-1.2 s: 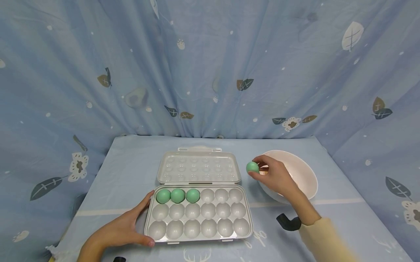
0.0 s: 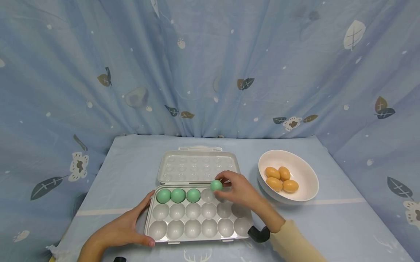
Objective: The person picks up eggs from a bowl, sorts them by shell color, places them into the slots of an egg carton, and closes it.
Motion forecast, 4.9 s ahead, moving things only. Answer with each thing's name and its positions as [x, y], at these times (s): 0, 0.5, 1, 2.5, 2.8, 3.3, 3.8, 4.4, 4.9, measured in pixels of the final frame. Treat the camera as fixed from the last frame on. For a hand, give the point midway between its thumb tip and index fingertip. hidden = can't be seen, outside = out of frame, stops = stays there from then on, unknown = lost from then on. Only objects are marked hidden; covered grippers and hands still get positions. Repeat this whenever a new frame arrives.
green egg: [216, 186] [210, 192] [208, 194] stops
orange-brown egg: [272, 172] [272, 172] [272, 172] [272, 172] [272, 172] [272, 172] [268, 173] [266, 173] [262, 167]
right hand: [212, 188] [206, 194] [204, 197] [247, 164] [261, 163] [272, 170] [266, 173] [262, 173] [259, 166]

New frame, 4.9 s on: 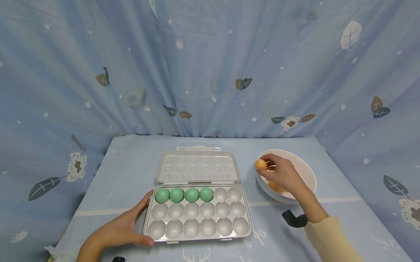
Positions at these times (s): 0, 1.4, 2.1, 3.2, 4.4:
orange-brown egg: [261, 166] [171, 197] [158, 212] stops
orange-brown egg: [277, 174] [277, 174] [277, 174] [277, 174] [268, 175]
right hand: [257, 165] [166, 200] [154, 213] [225, 168] [268, 174]

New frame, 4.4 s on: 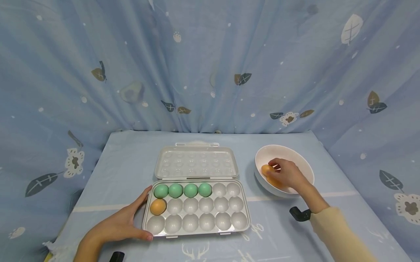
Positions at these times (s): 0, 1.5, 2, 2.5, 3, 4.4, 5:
orange-brown egg: [267, 170] [247, 164] [214, 175] [188, 191] [175, 202] [175, 206] [175, 206]
right hand: [266, 169] [242, 165] [210, 178] [184, 194] [172, 204] [225, 168] [263, 167]

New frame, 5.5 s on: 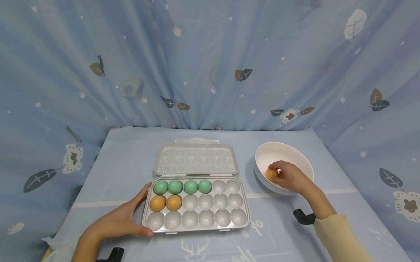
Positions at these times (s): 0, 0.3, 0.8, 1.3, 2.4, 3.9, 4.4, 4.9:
orange-brown egg: [271, 174] [269, 174] [267, 171] [263, 159] [201, 190] [190, 201] stops
right hand: [269, 175] [266, 174] [264, 172] [259, 159] [196, 193] [218, 179] [253, 168] [274, 174]

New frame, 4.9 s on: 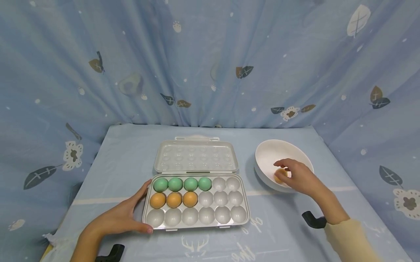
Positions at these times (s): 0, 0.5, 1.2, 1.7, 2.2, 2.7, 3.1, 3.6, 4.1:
orange-brown egg: [280, 175] [282, 175] [270, 173] [267, 169] [255, 160] [224, 181] [210, 193] [206, 198] [205, 198]
right hand: [274, 172] [278, 177] [268, 175] [263, 170] [251, 162] [220, 182] [206, 196] [203, 200] [211, 184]

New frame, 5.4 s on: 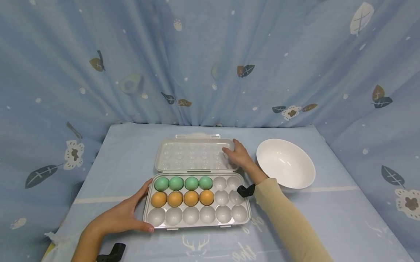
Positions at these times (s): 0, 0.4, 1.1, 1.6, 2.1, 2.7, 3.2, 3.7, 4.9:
white plastic egg carton lid: [197, 154] [197, 151] [198, 148] [197, 162] [198, 186] [195, 197] [196, 196] stops
right hand: [228, 144] [231, 136] [239, 130] [244, 157] [236, 196] [214, 216] stops

